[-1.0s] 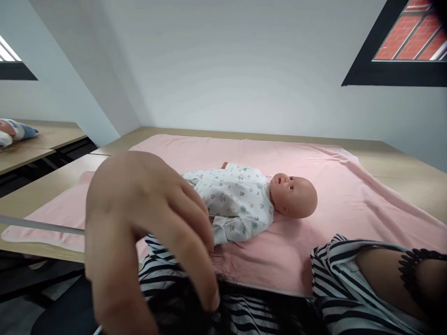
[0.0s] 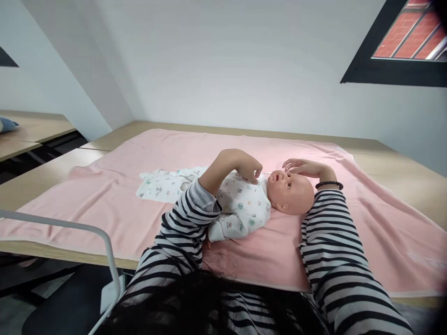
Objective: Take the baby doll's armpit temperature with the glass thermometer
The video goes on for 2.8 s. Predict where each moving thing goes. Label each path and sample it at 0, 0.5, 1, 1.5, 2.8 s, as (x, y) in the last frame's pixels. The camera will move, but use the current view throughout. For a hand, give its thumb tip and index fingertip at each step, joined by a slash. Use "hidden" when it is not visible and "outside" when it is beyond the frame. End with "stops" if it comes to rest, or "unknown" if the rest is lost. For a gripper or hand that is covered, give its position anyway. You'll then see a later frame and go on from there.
glass thermometer with blue end: hidden hidden hidden (288, 141) (295, 88)
left hand: (258, 185)/(257, 178) (252, 185)/(255, 185) (252, 184)/(252, 184) (261, 164)/(263, 157) (231, 100)/(243, 79)
right hand: (288, 171)/(283, 167) (285, 179)/(286, 175) (283, 178)/(281, 176) (294, 148)/(296, 145) (326, 107)/(348, 70)

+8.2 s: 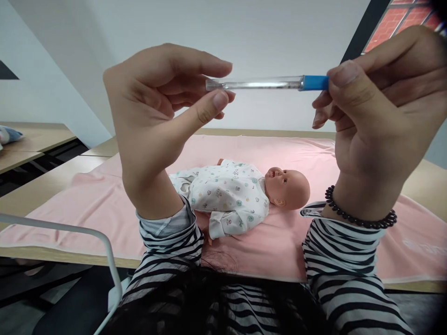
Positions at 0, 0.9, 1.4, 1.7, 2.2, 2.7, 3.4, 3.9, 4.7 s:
glass thermometer with blue end: (269, 84) (397, 17) (293, 85) (306, 97) (276, 98) (306, 68) (300, 89) (274, 128) hidden
left hand: (237, 113)/(235, 71) (211, 93)/(205, 62) (138, 33)/(165, 52) (140, 31)/(168, 56) (141, 34)/(171, 57) (132, 33)/(168, 60) (135, 33)/(167, 65) (207, 75)/(203, 80) (210, 79)/(203, 85)
right hand: (329, 68)/(332, 87) (377, 50)/(373, 41) (358, 62)/(353, 69) (339, 78)/(337, 87) (331, 80)/(332, 88) (346, 76)/(349, 88) (337, 94)/(353, 100) (292, 128)/(301, 125) (281, 174)/(282, 169)

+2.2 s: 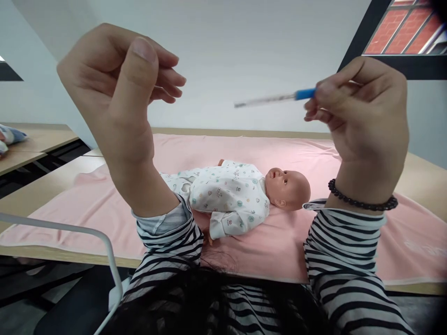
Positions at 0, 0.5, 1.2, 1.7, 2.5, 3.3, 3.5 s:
glass thermometer with blue end: (277, 99) (306, 69) (299, 89) (275, 128) hidden hidden hidden
left hand: (145, 38)/(174, 59) (137, 36)/(171, 62) (140, 36)/(170, 66) (208, 76)/(205, 81) (211, 80)/(205, 86) (243, 178)/(241, 178) (240, 179)/(236, 179)
right hand: (330, 81)/(331, 88) (345, 77)/(348, 88) (336, 94)/(352, 100) (293, 129)/(301, 125) (282, 174)/(283, 169) (260, 178)/(253, 176) (258, 180)/(254, 183)

